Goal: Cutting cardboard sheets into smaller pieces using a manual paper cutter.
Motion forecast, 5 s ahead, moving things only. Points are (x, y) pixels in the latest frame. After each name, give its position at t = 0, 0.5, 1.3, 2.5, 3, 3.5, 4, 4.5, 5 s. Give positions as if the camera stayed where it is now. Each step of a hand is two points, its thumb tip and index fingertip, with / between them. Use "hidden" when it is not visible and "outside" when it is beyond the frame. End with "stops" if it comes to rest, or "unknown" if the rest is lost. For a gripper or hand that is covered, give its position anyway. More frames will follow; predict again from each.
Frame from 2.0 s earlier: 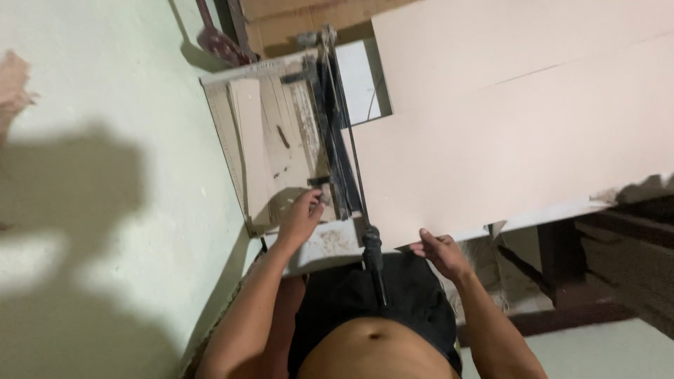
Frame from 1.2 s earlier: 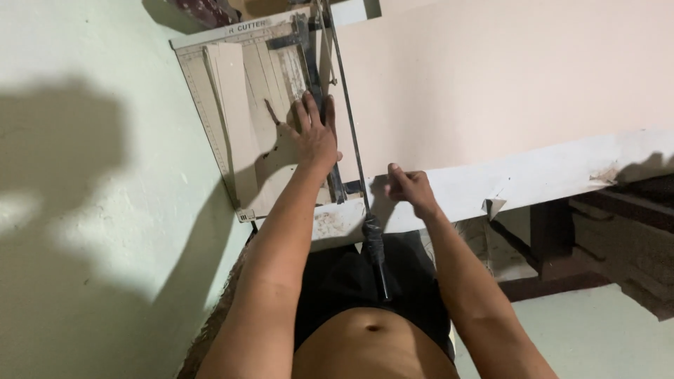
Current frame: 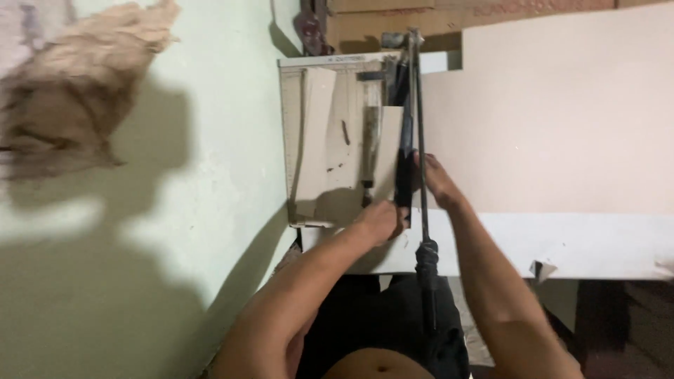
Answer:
large beige cardboard sheet: (548, 142) (591, 141) (599, 147) (583, 153) (625, 142) (625, 142) (596, 164) (616, 144) (616, 144)
beige cardboard strip: (388, 156) (319, 118) (316, 124) hidden hidden hidden hidden hidden hidden
beige cardboard strip: hidden hidden hidden hidden hidden (405, 135) (322, 121) stops
left hand: (398, 219)/(393, 220) (323, 190)/(332, 187) (401, 187)/(401, 137) (378, 183)/(383, 165) (403, 188)/(403, 136) (411, 166)/(414, 160) (355, 189)/(360, 187) (404, 186)/(402, 137) (410, 190)/(419, 135)
right hand: (448, 195)/(399, 153) (507, 198)/(520, 219) (467, 193)/(464, 214) (477, 202)/(473, 210) (416, 264)/(452, 221) (444, 256)/(449, 223) (498, 210)/(499, 221) (468, 187)/(458, 208) (420, 268)/(448, 235)

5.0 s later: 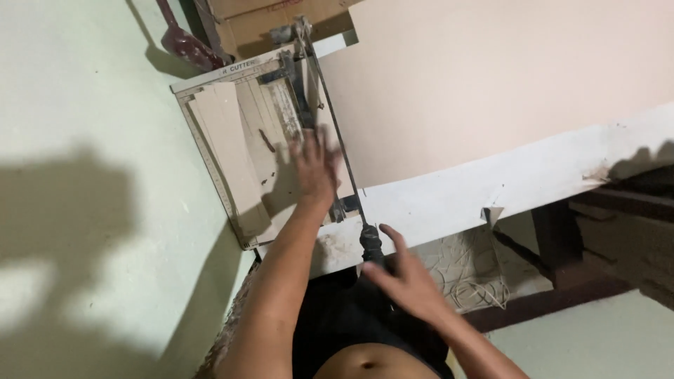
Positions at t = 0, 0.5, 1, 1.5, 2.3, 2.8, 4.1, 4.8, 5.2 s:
large beige cardboard sheet: (505, 95) (508, 101) (490, 120) (492, 93) (503, 95) (484, 93) (496, 116) (480, 96) (480, 96)
beige cardboard strip: (327, 124) (234, 142) (233, 145) (233, 145) (233, 145) hidden hidden hidden hidden
beige cardboard strip: hidden hidden hidden hidden (273, 146) (231, 148) hidden hidden hidden
left hand: (346, 184)/(336, 130) (272, 217)/(275, 216) (339, 161)/(322, 135) (336, 178)/(321, 131) (323, 214)/(322, 221) (348, 183)/(331, 136) (269, 204)/(274, 204) (338, 182)/(325, 133) (327, 169)/(340, 154)
right hand: (364, 263)/(385, 221) (438, 164)/(443, 170) (420, 194)/(422, 197) (386, 202)/(390, 191) (439, 160)/(438, 171) (411, 173)/(409, 177) (440, 182)/(443, 192) (356, 256)/(371, 218) (385, 245)/(386, 218)

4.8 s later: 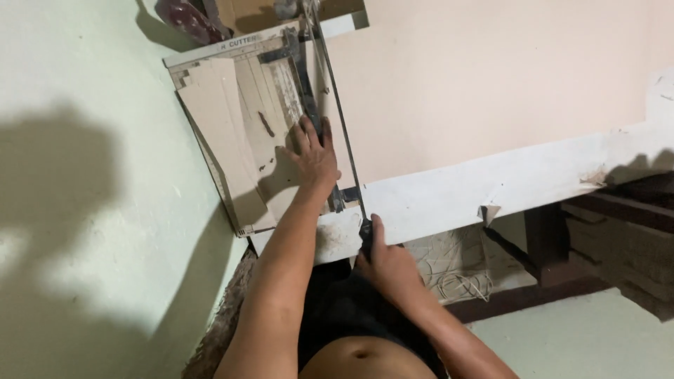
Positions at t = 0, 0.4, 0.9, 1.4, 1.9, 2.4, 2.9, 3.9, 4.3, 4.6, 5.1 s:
large beige cardboard sheet: (487, 93) (487, 93) (493, 112) (487, 93) (487, 93) (487, 93) (487, 93) (487, 93) (487, 93) (484, 87) (464, 93)
beige cardboard strip: hidden (327, 116) (225, 123) (229, 130) (229, 130) (229, 130) hidden hidden hidden hidden hidden
beige cardboard strip: hidden hidden hidden hidden hidden (335, 111) (333, 125) (227, 126) (227, 126) hidden hidden
beige cardboard strip: hidden hidden hidden hidden hidden hidden hidden hidden (335, 103) (295, 129) (228, 130)
left hand: (336, 174)/(325, 121) (325, 160)/(339, 144) (292, 185)/(292, 177) (341, 176)/(327, 123) (342, 177)/(327, 122) (343, 179)/(326, 126) (338, 190)/(337, 185) (347, 179)/(327, 119) (352, 157)/(346, 133) (339, 201)/(337, 207) (341, 160)/(338, 123)
right hand: (352, 252)/(369, 212) (386, 244)/(386, 214) (431, 178)/(434, 188) (394, 189)/(397, 197) (369, 249)/(383, 215) (372, 265)/(381, 221) (397, 220)/(397, 197) (349, 270)/(389, 202) (381, 262)/(399, 210) (437, 161)/(450, 170) (412, 165)/(408, 176)

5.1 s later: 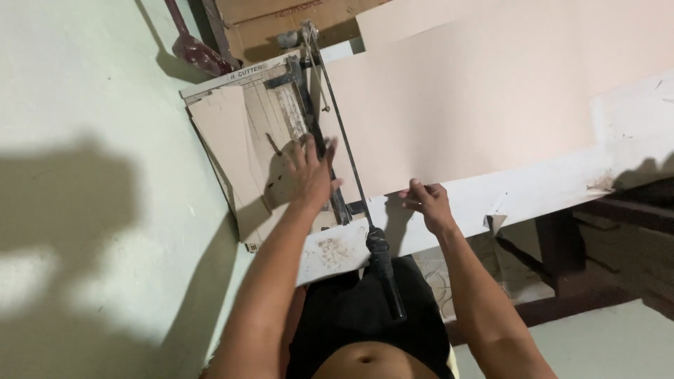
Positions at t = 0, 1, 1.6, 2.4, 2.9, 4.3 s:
large beige cardboard sheet: (455, 108) (460, 107) (445, 118) (448, 107) stops
beige cardboard strip: hidden (333, 132) (234, 147) (234, 147) hidden hidden
beige cardboard strip: hidden hidden hidden (328, 123) (288, 141) (227, 158)
left hand: (341, 175)/(338, 142) (357, 188)/(350, 171) (316, 189)/(319, 165) (342, 187)/(328, 136) (325, 218)/(324, 224) (353, 195)/(352, 167)
right hand: (410, 178)/(408, 188) (387, 251)/(388, 220) (417, 191)/(419, 192) (375, 249)/(381, 218) (442, 168)/(442, 177) (384, 246)/(382, 212)

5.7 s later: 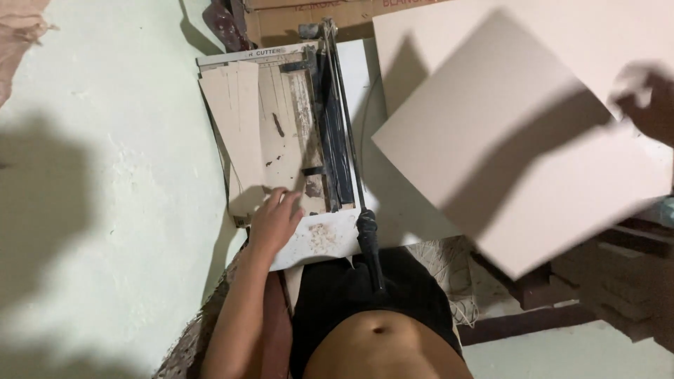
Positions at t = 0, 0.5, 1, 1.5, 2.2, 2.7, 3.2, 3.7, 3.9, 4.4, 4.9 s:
large beige cardboard sheet: hidden (470, 112) (446, 139) (429, 115) (435, 115) (435, 115) (424, 125) (425, 123) (425, 123) (430, 121) (416, 119)
beige cardboard strip: hidden hidden hidden hidden (340, 109) (286, 127) (244, 124) hidden hidden hidden hidden
beige cardboard strip: hidden hidden hidden hidden hidden hidden hidden (337, 117) (338, 117) (259, 133) (248, 122)
left hand: (303, 212)/(300, 197) (316, 247)/(311, 231) (328, 215)/(323, 202) (346, 171)/(340, 129) (339, 175)/(334, 128) (311, 203)/(309, 208) (347, 176)/(340, 128) (338, 180)/(332, 133) (341, 178)/(333, 128) (283, 204)/(280, 208) (348, 177)/(339, 130)

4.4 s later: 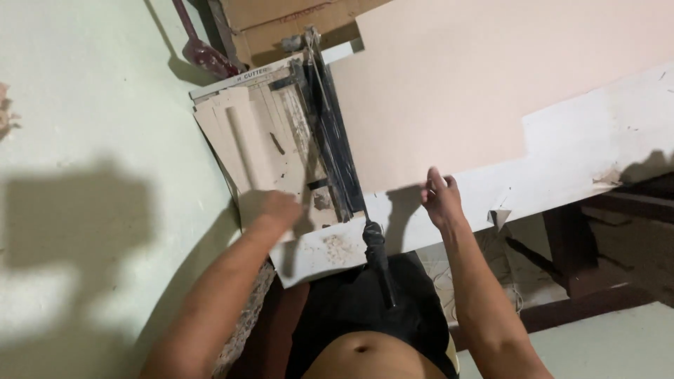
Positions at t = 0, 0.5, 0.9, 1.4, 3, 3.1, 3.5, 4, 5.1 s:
large beige cardboard sheet: (430, 111) (413, 111) (409, 111) (409, 111) (409, 111) (409, 111) (401, 130) (388, 116) (403, 118)
beige cardboard strip: (256, 149) (241, 142) hidden hidden hidden hidden hidden hidden hidden
beige cardboard strip: hidden hidden (332, 122) (330, 128) (244, 144) hidden hidden hidden hidden
beige cardboard strip: hidden hidden hidden hidden (335, 130) (334, 131) (242, 138) (244, 143) hidden
left hand: (291, 216)/(289, 220) (350, 182)/(334, 135) (342, 182)/(329, 136) (349, 201)/(351, 183) (328, 140)/(343, 154) (351, 194)/(354, 194) (310, 181)/(301, 174) (344, 181)/(329, 133) (307, 220)/(300, 214)
right hand: (434, 167)/(439, 177) (410, 176)/(410, 179) (365, 250)/(376, 215) (400, 196)/(402, 195) (380, 252)/(389, 210) (392, 222)/(387, 214) (420, 185)/(426, 183) (392, 182)/(392, 206) (428, 173)/(430, 183)

